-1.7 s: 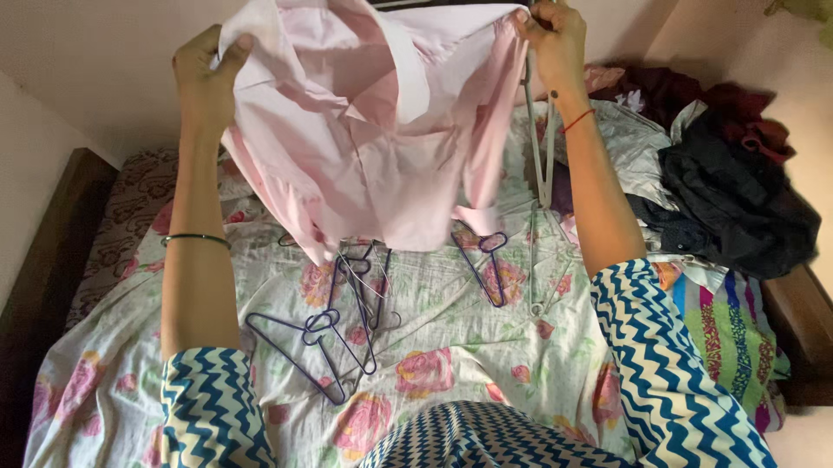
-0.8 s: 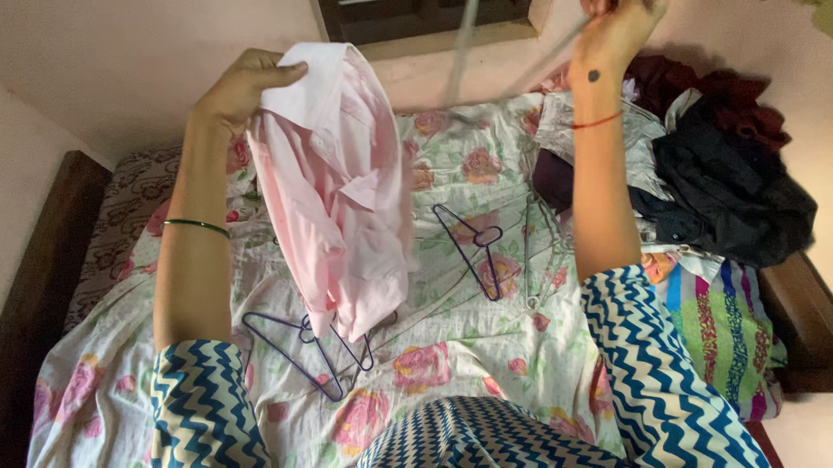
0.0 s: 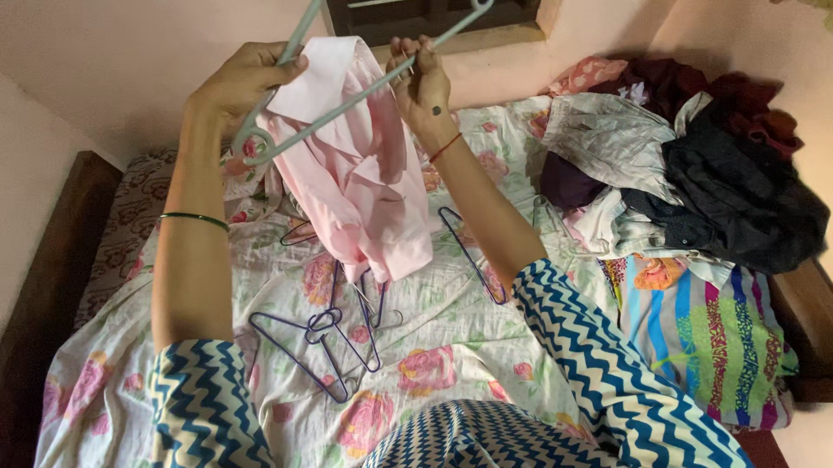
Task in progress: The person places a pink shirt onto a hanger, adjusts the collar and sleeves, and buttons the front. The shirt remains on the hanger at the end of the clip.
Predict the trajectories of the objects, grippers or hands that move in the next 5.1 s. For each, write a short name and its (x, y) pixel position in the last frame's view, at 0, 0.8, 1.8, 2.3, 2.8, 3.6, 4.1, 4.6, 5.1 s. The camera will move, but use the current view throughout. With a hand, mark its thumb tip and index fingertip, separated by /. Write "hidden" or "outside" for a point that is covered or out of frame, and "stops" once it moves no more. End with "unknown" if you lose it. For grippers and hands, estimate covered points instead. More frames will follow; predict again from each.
pink shirt: (354, 162) (341, 199) (401, 200) (392, 189) (391, 201) (413, 202) (412, 190) (389, 216) (347, 215)
pale green plastic hanger: (351, 58) (335, 94) (284, 137) (326, 148) (323, 134) (375, 143) (350, 109) (310, 130) (358, 124)
left hand: (303, 61)/(304, 72) (250, 114)/(258, 125) (202, 172)/(208, 173) (281, 179)/(284, 187) (301, 130)/(281, 127) (334, 137)/(337, 131) (374, 157)/(348, 160) (354, 151)/(340, 136) (304, 149)/(296, 127)
right hand: (434, 41)/(422, 40) (422, 114)/(412, 107) (417, 89)/(409, 81) (391, 76)/(382, 61) (363, 90)/(349, 72) (408, 74)/(403, 77) (438, 49)/(431, 64) (416, 99)/(394, 80) (471, 112)/(433, 110)

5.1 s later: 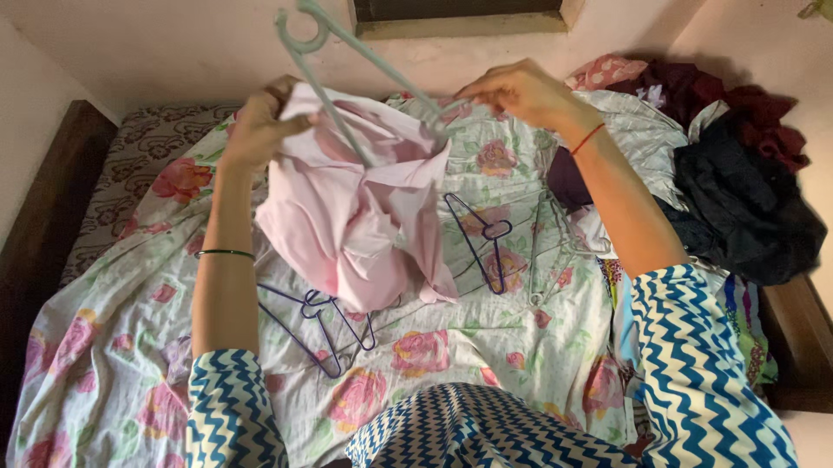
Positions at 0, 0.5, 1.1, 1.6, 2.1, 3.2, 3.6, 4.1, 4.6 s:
pink shirt: (358, 195) (347, 163) (369, 142) (376, 153) (380, 159) (385, 177) (371, 169) (379, 192) (370, 163)
pale green plastic hanger: (377, 101) (392, 65) (381, 65) (371, 64) (378, 73) (379, 82) (383, 79) (378, 100) (386, 92)
left hand: (319, 122)/(312, 98) (328, 16)/(333, 7) (330, 35)/(319, 20) (342, 24)/(338, 32) (316, 47)/(329, 47) (342, 26)/(347, 39) (328, 13)/(334, 18) (367, 47)/(373, 63) (346, 20)/(346, 40)
right hand: (496, 99)/(457, 93) (416, 71)/(428, 50) (385, 20)/outside (386, 50)/(372, 41) (386, 59)/(362, 7) (390, 84)/(392, 51) (396, 140)/(406, 110) (404, 113)/(404, 74) (438, 116)/(438, 101)

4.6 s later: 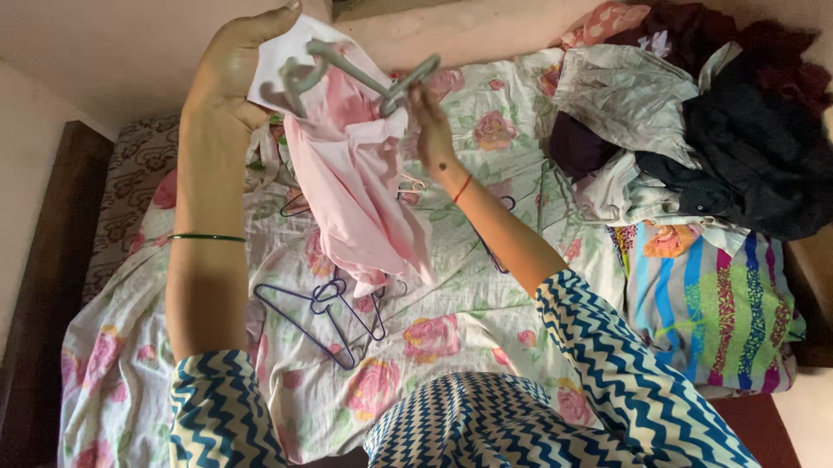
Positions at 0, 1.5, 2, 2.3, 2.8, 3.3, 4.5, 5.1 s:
pink shirt: (349, 156) (408, 177) (413, 188) (411, 185) (408, 186) (393, 193) (390, 191) (381, 184)
pale green plastic hanger: (349, 81) (420, 119) (408, 116) (402, 113) (396, 115) (358, 92) (366, 100) (388, 89)
left hand: (293, 9)/(298, 30) (388, 111)/(393, 112) (382, 128)/(387, 128) (390, 140)/(385, 161) (380, 153)/(371, 148) (356, 84)/(353, 93) (351, 145)/(346, 142) (339, 140)/(339, 121)
right hand: (417, 97)/(416, 81) (429, 6)/(427, 24) (419, 3)/(415, 20) outside/(409, 10) (416, 37)/(433, 20) (378, 135)/(376, 118) (373, 140)/(376, 130) (365, 139)/(355, 125)

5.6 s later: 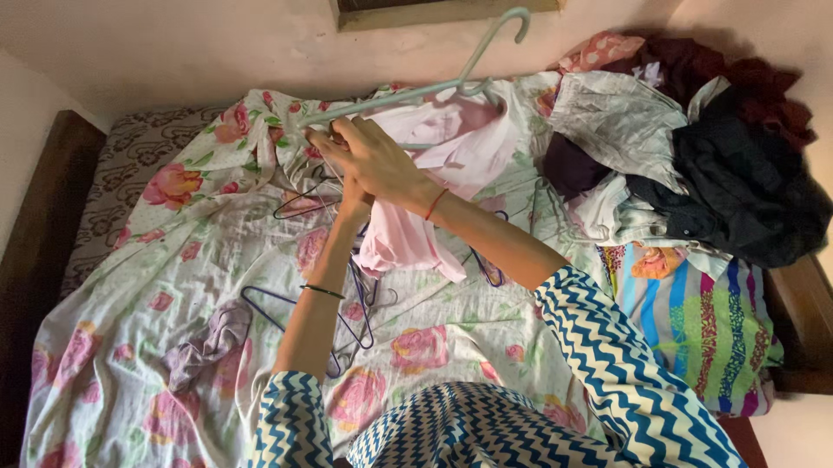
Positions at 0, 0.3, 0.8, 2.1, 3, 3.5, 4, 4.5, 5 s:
pink shirt: (416, 182) (398, 189) (379, 177) (386, 241) (409, 232) (418, 227) (409, 208) (391, 179) (385, 185)
pale green plastic hanger: (416, 101) (372, 128) (394, 44) (421, 142) (408, 98) (405, 92) (519, 82) (477, 82) (426, 130)
left hand: (376, 166)/(363, 142) (341, 137)/(340, 141) (339, 71)/(299, 43) (372, 158)/(377, 149) (389, 159)/(391, 156) (367, 133)/(375, 126) (333, 100)/(337, 86) (351, 60)/(344, 65) (350, 91)/(338, 82)
right hand: (344, 157)/(308, 134) (413, 144)/(407, 128) (422, 62)/(418, 60) (430, 149)/(424, 152) (433, 122)/(437, 108) (438, 57)/(432, 65) outside/(480, 15) (399, 52)/(419, 67) (359, 112)/(361, 91)

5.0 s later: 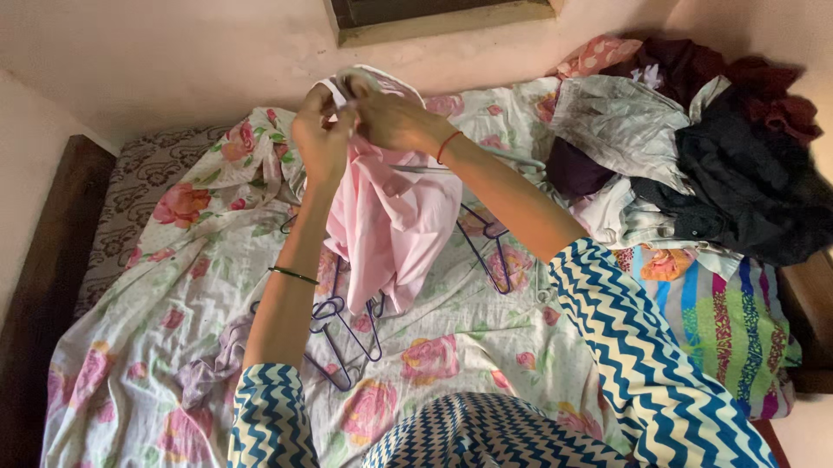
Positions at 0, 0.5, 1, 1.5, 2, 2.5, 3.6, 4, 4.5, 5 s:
pink shirt: (391, 195) (378, 187) (367, 195) (372, 217) (396, 219) (398, 226) (338, 191) (322, 210) (307, 237) (299, 240)
pale green plastic hanger: (429, 140) (397, 130) (368, 110) (368, 140) (368, 159) (351, 172) (287, 107) (269, 151) (190, 169) (173, 282)
left hand: (354, 105)/(343, 97) (315, 90)/(297, 101) (257, 97)/(257, 72) (291, 140)/(301, 128) (336, 212)/(317, 195) (352, 208)/(345, 205) (298, 104)/(311, 84) (277, 147)/(294, 132) (222, 148)/(230, 136) (157, 289)/(157, 291)
right hand: (364, 125)/(365, 105) (456, 143)/(472, 139) (423, 146)/(427, 153) (449, 135)/(442, 132) (423, 116)/(423, 118) (377, 130)/(384, 130) (402, 114)/(390, 119) (404, 160)/(398, 162) (279, 254)/(292, 227) (259, 303)/(256, 295)

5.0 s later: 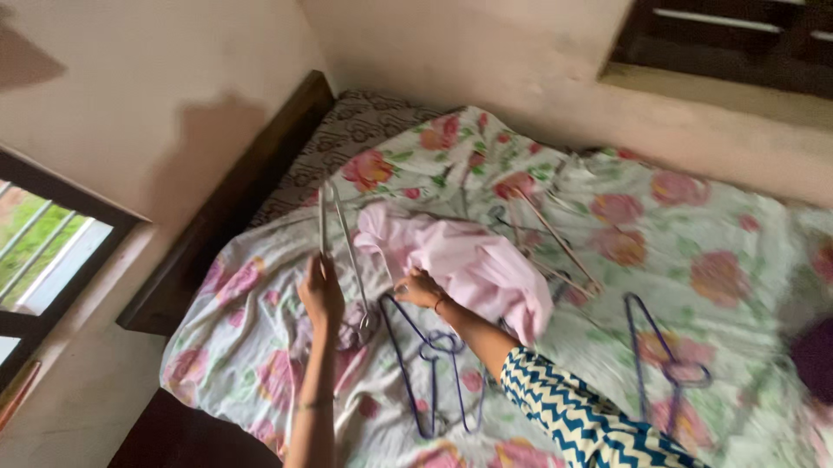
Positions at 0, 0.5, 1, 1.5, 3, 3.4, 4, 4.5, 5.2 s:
pink shirt: (456, 263) (471, 253) (497, 237) (702, 390) (663, 453) (663, 440) (654, 421) (654, 425) (645, 418)
pale green plastic hanger: (341, 257) (348, 270) (426, 206) (640, 252) (685, 300) (680, 273) (665, 264) (677, 276) (686, 286)
left hand: (327, 259)/(326, 258) (335, 284)/(333, 269) (471, 249)/(459, 218) (638, 311)/(627, 297) (698, 347)/(671, 339) (693, 315)/(670, 312) (678, 304)/(655, 309) (666, 322)/(669, 315) (648, 330)/(677, 319)
right hand: (390, 300)/(391, 289) (408, 238)/(412, 236) (533, 143)/(524, 138) outside (691, 379)/(698, 369) (702, 342)/(695, 328) (683, 319)/(672, 312) (690, 334)/(696, 320) (687, 321)/(689, 309)

